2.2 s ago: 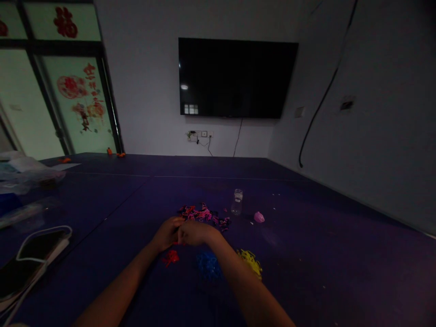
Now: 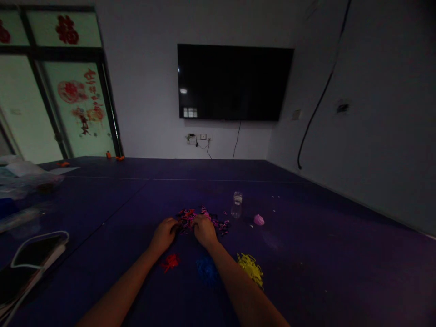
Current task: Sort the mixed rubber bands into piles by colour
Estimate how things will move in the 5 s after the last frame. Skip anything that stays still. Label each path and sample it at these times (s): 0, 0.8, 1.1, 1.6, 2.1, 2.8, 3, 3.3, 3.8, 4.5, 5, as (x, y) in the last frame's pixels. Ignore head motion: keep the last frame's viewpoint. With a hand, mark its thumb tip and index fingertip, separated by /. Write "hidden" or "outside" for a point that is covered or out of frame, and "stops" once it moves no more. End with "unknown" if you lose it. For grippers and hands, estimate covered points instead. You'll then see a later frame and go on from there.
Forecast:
small bunch of red rubber bands: hidden hidden hidden (177, 222) (176, 221) (178, 222) (178, 222) (178, 222) (178, 221) (165, 256) hidden
left hand: (174, 228)/(180, 230) (175, 228)/(182, 227) (175, 229)/(183, 226) (175, 223)/(182, 220) (174, 223)/(181, 220) (177, 224)/(182, 223) (176, 223)/(182, 222) (176, 223)/(182, 221) (176, 223)/(182, 222) (166, 254)/(167, 254) (174, 219)/(176, 221)
right hand: (198, 227)/(189, 228) (191, 229)/(190, 227) (195, 226)/(191, 227) (202, 221)/(197, 219) (193, 226)/(190, 226) (194, 224)/(192, 225) (193, 225)/(191, 225) (191, 227)/(191, 227) (193, 222)/(192, 222) (172, 257)/(170, 257) (189, 219)/(180, 220)

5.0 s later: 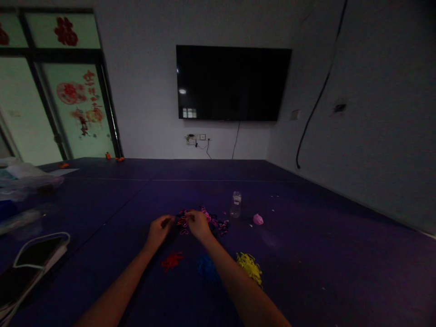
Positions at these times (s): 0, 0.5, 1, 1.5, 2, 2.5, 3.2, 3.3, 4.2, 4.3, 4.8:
left hand: (173, 219)/(175, 221) (175, 229)/(181, 231) (174, 226)/(176, 230) (171, 225)/(175, 224) (174, 226)/(179, 222) (176, 229)/(183, 222) (174, 229)/(182, 231) (175, 229)/(182, 231) (174, 231)/(183, 227) stops
right hand: (189, 219)/(180, 220) (196, 227)/(186, 225) (197, 227)/(187, 225) (197, 227)/(188, 225) (197, 228)/(187, 225) (197, 227)/(188, 226) (197, 227)/(188, 226) (197, 227)/(188, 225) (193, 230)/(183, 229) (193, 230)/(184, 230) (196, 227)/(186, 224)

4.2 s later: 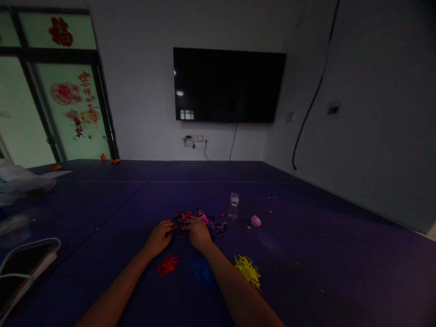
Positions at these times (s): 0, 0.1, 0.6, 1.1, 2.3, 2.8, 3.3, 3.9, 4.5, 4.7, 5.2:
small bunch of red rubber bands: hidden hidden (174, 226) (172, 228) (172, 228) (173, 228) (173, 228) (173, 228) (170, 230) (168, 242) (167, 255)
left hand: (170, 234)/(180, 230) (170, 235)/(180, 232) (171, 231)/(181, 230) (171, 229)/(176, 229) (172, 229)/(177, 230) (172, 230)/(178, 230) (171, 230)/(178, 230) (172, 230)/(178, 230) (171, 229)/(173, 229) (170, 241)/(171, 240) (167, 251)/(171, 251)
right hand: (190, 233)/(180, 232) (190, 233)/(181, 233) (193, 230)/(183, 226) (192, 227)/(185, 226) (192, 228)/(186, 226) (193, 227)/(189, 228) (193, 226)/(189, 227) (191, 226)/(191, 224) (197, 220)/(194, 222) (197, 223)/(195, 223) (196, 225)/(192, 226)

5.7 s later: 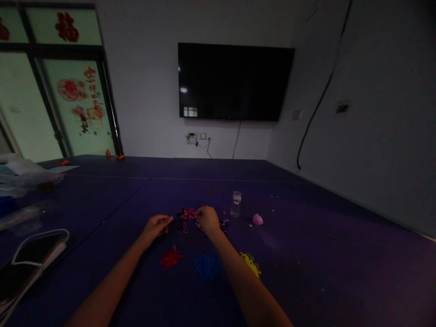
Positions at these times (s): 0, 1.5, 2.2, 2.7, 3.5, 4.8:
left hand: (173, 219)/(173, 225) (177, 228)/(184, 222) (181, 230)/(179, 221) (178, 227)/(186, 222) (178, 228)/(187, 222) (174, 225)/(180, 221)
right hand: (199, 217)/(194, 216) (190, 227)/(183, 224) stops

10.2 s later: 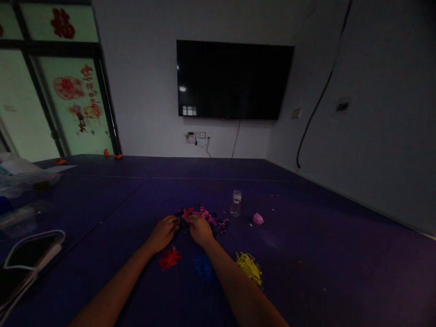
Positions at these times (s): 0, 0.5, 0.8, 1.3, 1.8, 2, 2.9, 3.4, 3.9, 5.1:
small bunch of red rubber bands: (187, 216) (187, 216) (186, 216) (186, 215) (187, 216) (187, 216) (175, 253) (175, 254) hidden hidden
left hand: (178, 227)/(184, 224) (178, 229)/(183, 224) (180, 228)/(183, 224) (181, 226)/(183, 226) (181, 227)/(181, 226) (180, 225)/(183, 225) (174, 243)/(168, 253) (171, 255)/(176, 244) (168, 218)/(168, 223) (192, 232)/(189, 220)
right hand: (193, 226)/(182, 222) (193, 226)/(182, 223) (193, 227)/(182, 223) (192, 227)/(182, 223) (193, 227)/(182, 223) (193, 226)/(183, 223) (180, 247)/(175, 256) (180, 237)/(174, 243) (181, 235)/(173, 240) (214, 213)/(208, 211)

